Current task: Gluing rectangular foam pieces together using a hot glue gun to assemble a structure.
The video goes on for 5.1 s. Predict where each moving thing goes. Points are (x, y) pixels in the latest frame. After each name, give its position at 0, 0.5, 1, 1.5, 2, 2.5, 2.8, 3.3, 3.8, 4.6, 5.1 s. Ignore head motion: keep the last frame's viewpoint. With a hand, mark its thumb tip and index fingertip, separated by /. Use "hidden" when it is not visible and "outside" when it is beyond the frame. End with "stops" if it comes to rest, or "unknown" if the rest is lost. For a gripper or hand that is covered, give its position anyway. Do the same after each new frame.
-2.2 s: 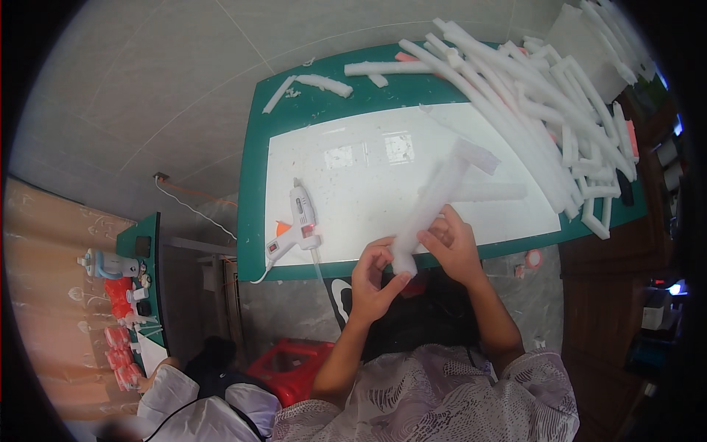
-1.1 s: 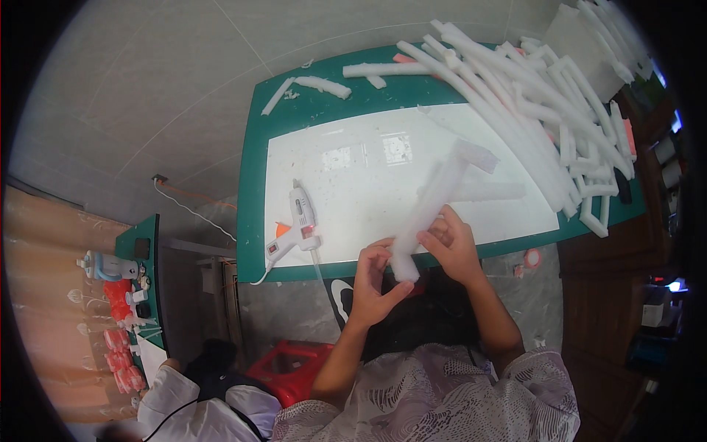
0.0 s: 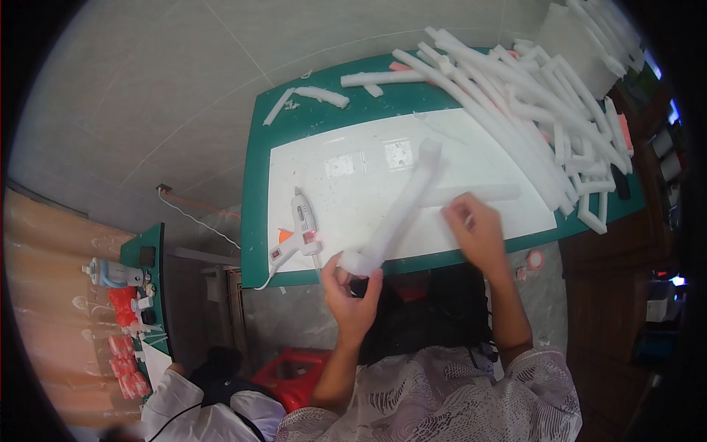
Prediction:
U-shaped white foam piece: (400, 210) (389, 188) stops
straight white foam strip: (472, 196) (475, 200) (482, 192) (478, 234) (419, 269) (417, 273) (422, 273) (436, 218) (437, 212) (456, 206) (466, 202)
white hot glue gun: (304, 228) (304, 228) (304, 228) (273, 226) (326, 302) (328, 299) (326, 295) (363, 307) (362, 312) (333, 296) (298, 226)
left hand: (380, 272)/(344, 252) (374, 244)/(337, 226) (306, 268)/(290, 240) (272, 250)/(267, 236) (324, 313)/(319, 295) (329, 311)/(322, 296) (323, 310)/(317, 296) (351, 317)/(358, 295) (351, 327)/(357, 308) (325, 314)/(329, 292) (294, 246)/(290, 230)
right hand: (448, 214)/(455, 210) (490, 213)/(490, 193) (493, 217)/(494, 189) (488, 238)/(467, 213) (434, 274)/(413, 251) (431, 278)/(408, 258) (436, 274)/(411, 256) (452, 211)/(422, 204) (453, 202)/(425, 196) unknown

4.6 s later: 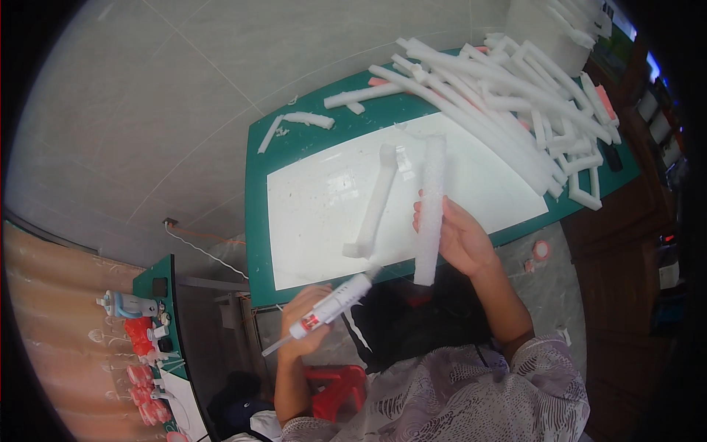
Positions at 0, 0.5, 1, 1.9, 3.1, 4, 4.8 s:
U-shaped white foam piece: (378, 203) (378, 203) (378, 203) (376, 203) (426, 254) stops
straight white foam strip: (439, 206) (450, 201) (454, 202) (455, 204) (428, 226) (427, 214) (424, 221)
white hot glue gun: (334, 305) (297, 246) (308, 250) stops
left hand: (330, 325)/(330, 303) (297, 265)/(291, 250) (298, 281)/(289, 256) (370, 258)/(349, 241) (387, 283)/(366, 238) (381, 269)/(371, 235) (382, 269)/(372, 247)

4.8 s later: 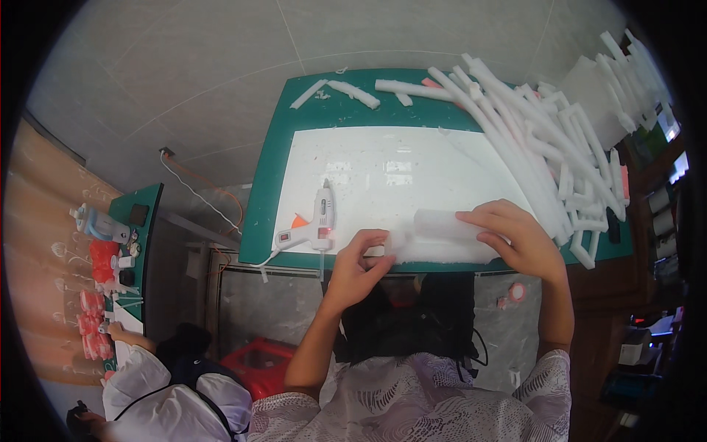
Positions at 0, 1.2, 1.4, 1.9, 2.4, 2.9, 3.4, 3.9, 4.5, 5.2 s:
U-shaped white foam piece: (442, 253) (444, 255) (443, 254) (438, 254) (432, 233) (432, 235) (430, 235) stops
straight white foam strip: (454, 224) (463, 223) (459, 220) (446, 223) (427, 197) (438, 208) (431, 215) (426, 218) stops
left hand: (391, 259)/(387, 235) (386, 260)/(387, 223) (382, 257)/(381, 221) (373, 252)/(371, 219) (363, 241)/(353, 205) (367, 245)/(364, 216) (364, 247)/(359, 217) (365, 246)/(357, 215) (367, 247)/(357, 216) (363, 218)/(364, 212)
right hand: (484, 238)/(464, 216) (515, 223)/(505, 185) (521, 245)/(525, 198) (487, 262)/(507, 206) (484, 239)/(509, 180) (478, 241)/(499, 183) (479, 240)/(489, 204) (480, 240)/(485, 216) (478, 240)/(484, 221) (493, 235)/(491, 225)

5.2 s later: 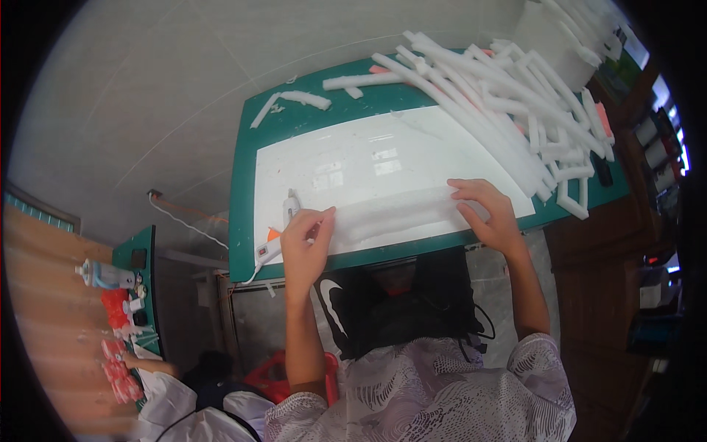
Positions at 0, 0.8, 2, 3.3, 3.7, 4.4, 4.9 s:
straight white foam strip: (392, 206) (393, 208) (393, 199) (394, 185) stops
left hand: (330, 218)/(331, 212) (334, 220)/(334, 216) (348, 251)/(333, 206) (358, 240)/(347, 191) stops
right hand: (465, 207)/(459, 197) (452, 201)/(449, 190) (456, 227)/(450, 185) (452, 219)/(441, 168) (451, 217)/(440, 170) unknown

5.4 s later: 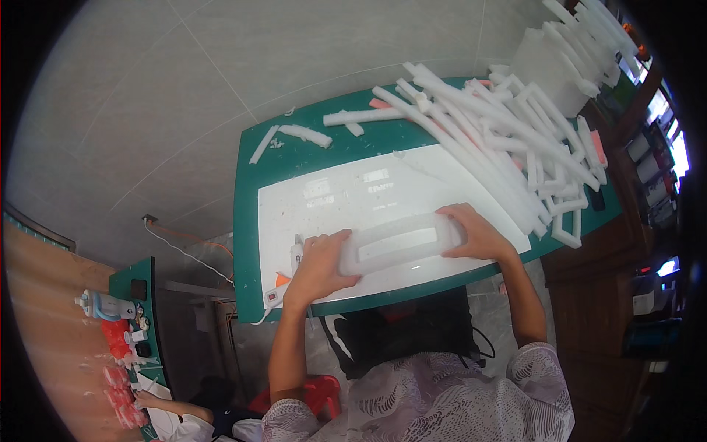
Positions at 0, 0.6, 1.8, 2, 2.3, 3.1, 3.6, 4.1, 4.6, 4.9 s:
right hand: (447, 256)/(441, 214) (447, 254)/(441, 215) (450, 259)/(452, 229) (449, 258)/(452, 230) (449, 258)/(452, 231) (447, 258)/(444, 214) (448, 257)/(439, 216) (446, 257)/(438, 212) (446, 261)/(438, 203) (447, 258)/(443, 199)

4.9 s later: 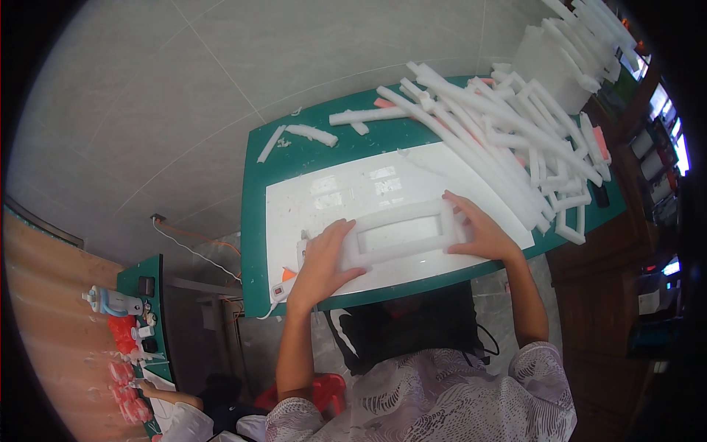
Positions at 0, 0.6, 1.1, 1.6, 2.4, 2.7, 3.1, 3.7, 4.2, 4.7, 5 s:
U-shaped white foam piece: (403, 249) (399, 260) (399, 259) (398, 261) (401, 267) (401, 267) (400, 267) (397, 272) stops
straight white foam strip: (398, 213) (398, 222) (396, 219) (397, 217) (402, 227) (401, 231) (399, 231) stops
left hand: (362, 271)/(353, 225) (354, 276)/(348, 232) (352, 281)/(345, 236) (352, 282)/(345, 238) (353, 289)/(352, 239) (353, 289)/(353, 238) (351, 287)/(349, 237) (351, 289)/(347, 239) unknown
right hand: (451, 254)/(447, 195) (456, 240)/(452, 203) (454, 244)/(452, 205) (454, 244)/(455, 207) (454, 252)/(455, 213) (454, 257)/(453, 215) (453, 259)/(451, 213) (449, 278)/(448, 220) (449, 281)/(451, 212) (450, 278)/(450, 213) (452, 278)/(449, 221)

